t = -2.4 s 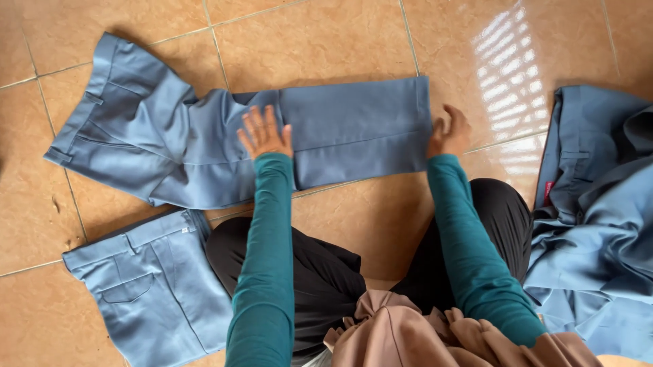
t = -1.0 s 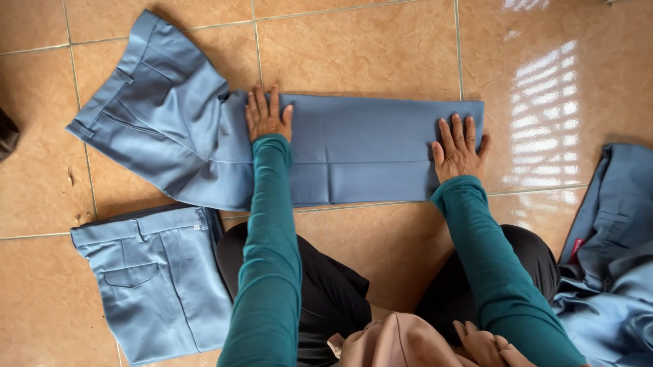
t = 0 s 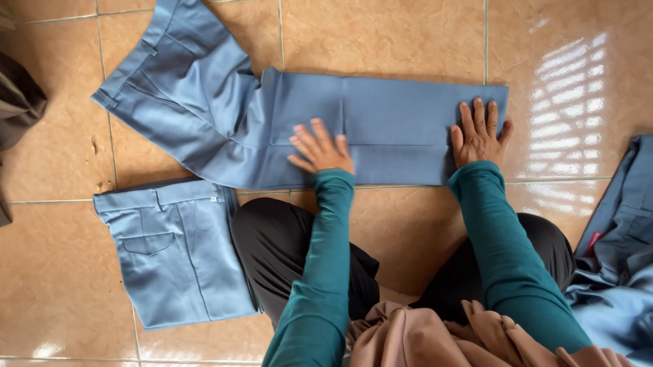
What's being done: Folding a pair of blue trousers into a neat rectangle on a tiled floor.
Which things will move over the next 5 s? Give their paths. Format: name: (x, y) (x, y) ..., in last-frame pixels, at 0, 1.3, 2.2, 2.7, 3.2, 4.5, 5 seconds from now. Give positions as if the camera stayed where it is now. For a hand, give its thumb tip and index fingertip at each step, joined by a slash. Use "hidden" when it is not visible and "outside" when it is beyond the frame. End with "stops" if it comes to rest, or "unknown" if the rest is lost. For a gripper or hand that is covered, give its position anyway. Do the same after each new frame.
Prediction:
blue trousers: (291, 122) (288, 172) (282, 175) (286, 164) (287, 155) (295, 148) (381, 145)
left hand: (342, 134)/(316, 120) (335, 190)/(317, 175) (338, 196)/(320, 180) (342, 189)/(326, 171) (347, 187)/(332, 168) (355, 180)/(343, 160) (449, 199)/(444, 173)
right hand: (453, 128)/(464, 104) (409, 152)/(411, 126) (427, 128)/(434, 103) (403, 169)/(411, 145) (388, 180)/(400, 158) (481, 172)/(494, 164) outside

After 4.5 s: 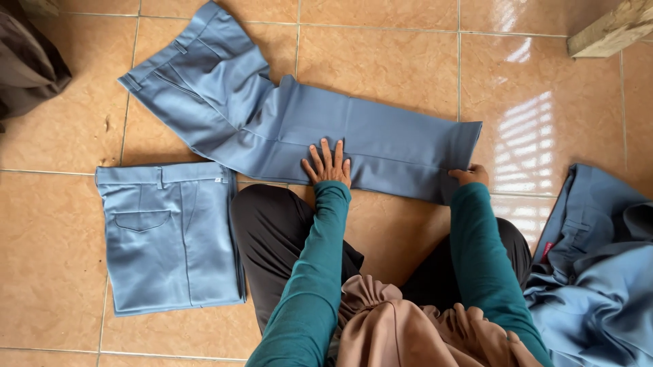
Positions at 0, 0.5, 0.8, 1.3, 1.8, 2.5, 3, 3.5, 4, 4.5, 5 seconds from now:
blue trousers: (296, 131) (376, 129) (408, 136) (336, 118) (332, 118) (317, 119) (318, 121) (320, 123) (320, 124) (329, 136) (318, 143)
left hand: (348, 161)/(340, 141) (429, 180)/(426, 158) (449, 206)/(452, 193) (316, 133)/(326, 142) (326, 152)/(321, 140) (307, 175)/(313, 164) (309, 179)/(310, 176) (319, 161)/(315, 152) (314, 170)/(312, 159) (320, 175)/(321, 161) (361, 180)/(366, 162)
right hand: (452, 173)/(463, 169) (600, 162)/(597, 152) (583, 130)/(579, 119) (378, 129)/(390, 116) (425, 168)/(428, 160) (402, 192)/(401, 183) (405, 200)/(403, 183) (407, 203)/(404, 186) (408, 188)/(411, 184) (440, 180)/(443, 185) (367, 174)/(371, 156)

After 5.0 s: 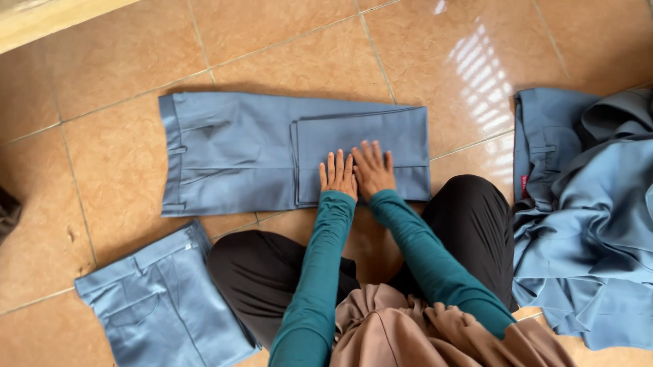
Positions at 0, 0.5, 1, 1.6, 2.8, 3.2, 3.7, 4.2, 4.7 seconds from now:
blue trousers: (296, 153) (283, 154) (283, 153) (277, 150) (314, 119) (307, 116) (363, 105) (338, 120) (354, 124)
left hand: (352, 175)/(351, 155) (334, 146)/(321, 124) (304, 128)/(288, 107) (306, 151)/(287, 136) (350, 153)/(335, 134) (352, 180)/(322, 144) (385, 169)/(377, 143) (398, 183)/(394, 182) (397, 186)/(397, 176)
right hand: (356, 167)/(354, 147) (367, 142)/(377, 122) (386, 124)/(398, 102) (391, 139)/(405, 123) (425, 137)/(448, 119) (427, 124)/(434, 112) (457, 110)/(460, 81) (341, 136)/(349, 107) (398, 146)/(391, 121)

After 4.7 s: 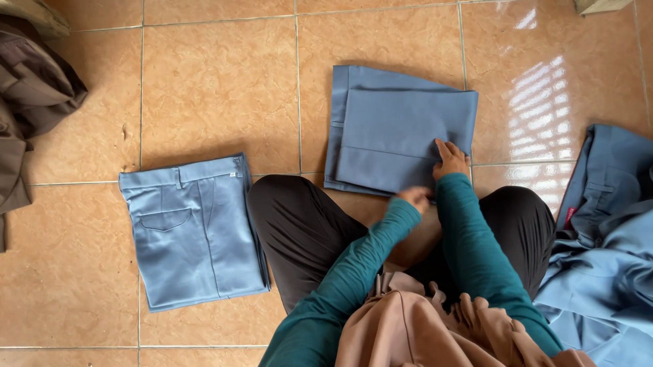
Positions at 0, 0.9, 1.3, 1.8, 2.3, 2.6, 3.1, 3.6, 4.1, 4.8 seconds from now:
blue trousers: (400, 133) (392, 135) (381, 164) (377, 171) (372, 154) (385, 149) (389, 136) (384, 141) (390, 142) (395, 130)
left hand: (427, 203)/(428, 193) (376, 158)/(373, 135) (338, 170)/(327, 151) (369, 164)/(365, 142) (372, 158)/(362, 136) (362, 154)/(356, 135) (389, 170)/(387, 151) (385, 173)/(384, 152) (361, 148)/(349, 132) (360, 146)/(348, 127)
right hand: (438, 165)/(437, 139) (411, 163)/(418, 144) (404, 174)/(410, 157) (378, 159)/(381, 137) (386, 143)/(397, 123) (410, 156)/(417, 138) (401, 165)/(408, 146) (389, 170)/(393, 151) (398, 168)/(400, 150) (412, 151)/(419, 135)

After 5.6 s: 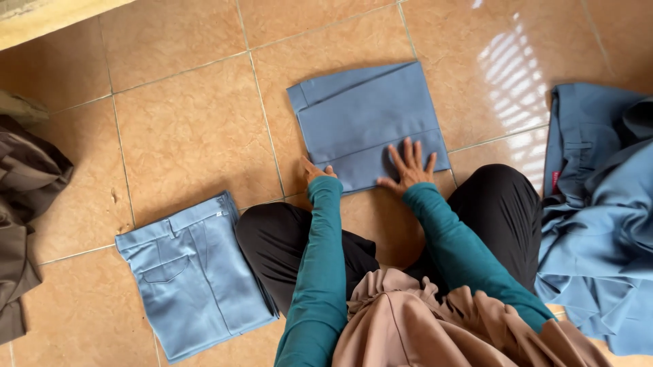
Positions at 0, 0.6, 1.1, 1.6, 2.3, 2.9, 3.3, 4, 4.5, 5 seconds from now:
blue trousers: (369, 124) (339, 156) (335, 165) (343, 157) (352, 156) (351, 153) (353, 148) (350, 147) (355, 153) (354, 151)
left hand: (330, 166)/(301, 157) (326, 184)/(303, 178) (352, 166)/(351, 151) (300, 190)/(284, 191) (316, 197)/(289, 194) (309, 182)/(293, 182) (318, 176)/(297, 160) (306, 159)/(282, 149) (364, 158)/(358, 135) (299, 144)/(279, 134)
right hand: (378, 180)/(390, 147) (394, 181)/(377, 162) (378, 187)/(385, 177) (389, 191)/(394, 173) (408, 185)/(417, 167) (407, 163)/(416, 160) (398, 159)/(407, 136) (383, 157)/(393, 135) (373, 151)/(380, 126) (373, 147)/(378, 124)

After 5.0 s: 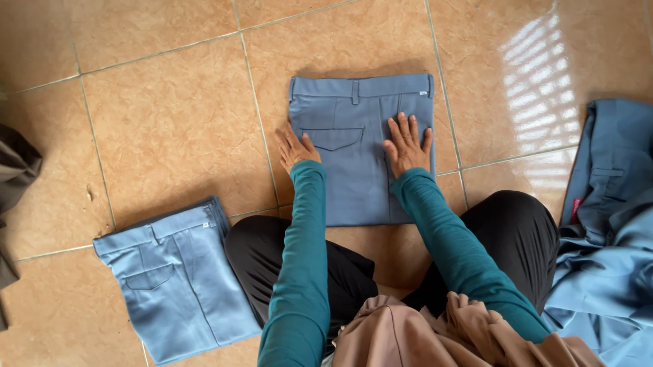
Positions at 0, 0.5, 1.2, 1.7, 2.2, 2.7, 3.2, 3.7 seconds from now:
blue trousers: (362, 146) (380, 144) (379, 162) (216, 214) (195, 269) (160, 276) (151, 261) (162, 259)
left hand: (306, 135)/(286, 123) (340, 154)/(312, 153) (330, 156)/(317, 146) (173, 214)/(151, 215) (170, 286)/(160, 292) (167, 263)/(139, 263) (185, 246)/(164, 240) (206, 216)/(183, 209)
right hand: (383, 142)/(390, 119) (426, 145)/(455, 129) (428, 159)/(440, 151) (240, 213)/(248, 201) (226, 264)/(234, 241) (195, 245)/(183, 226) (193, 234)/(188, 210) (213, 212)/(212, 187)

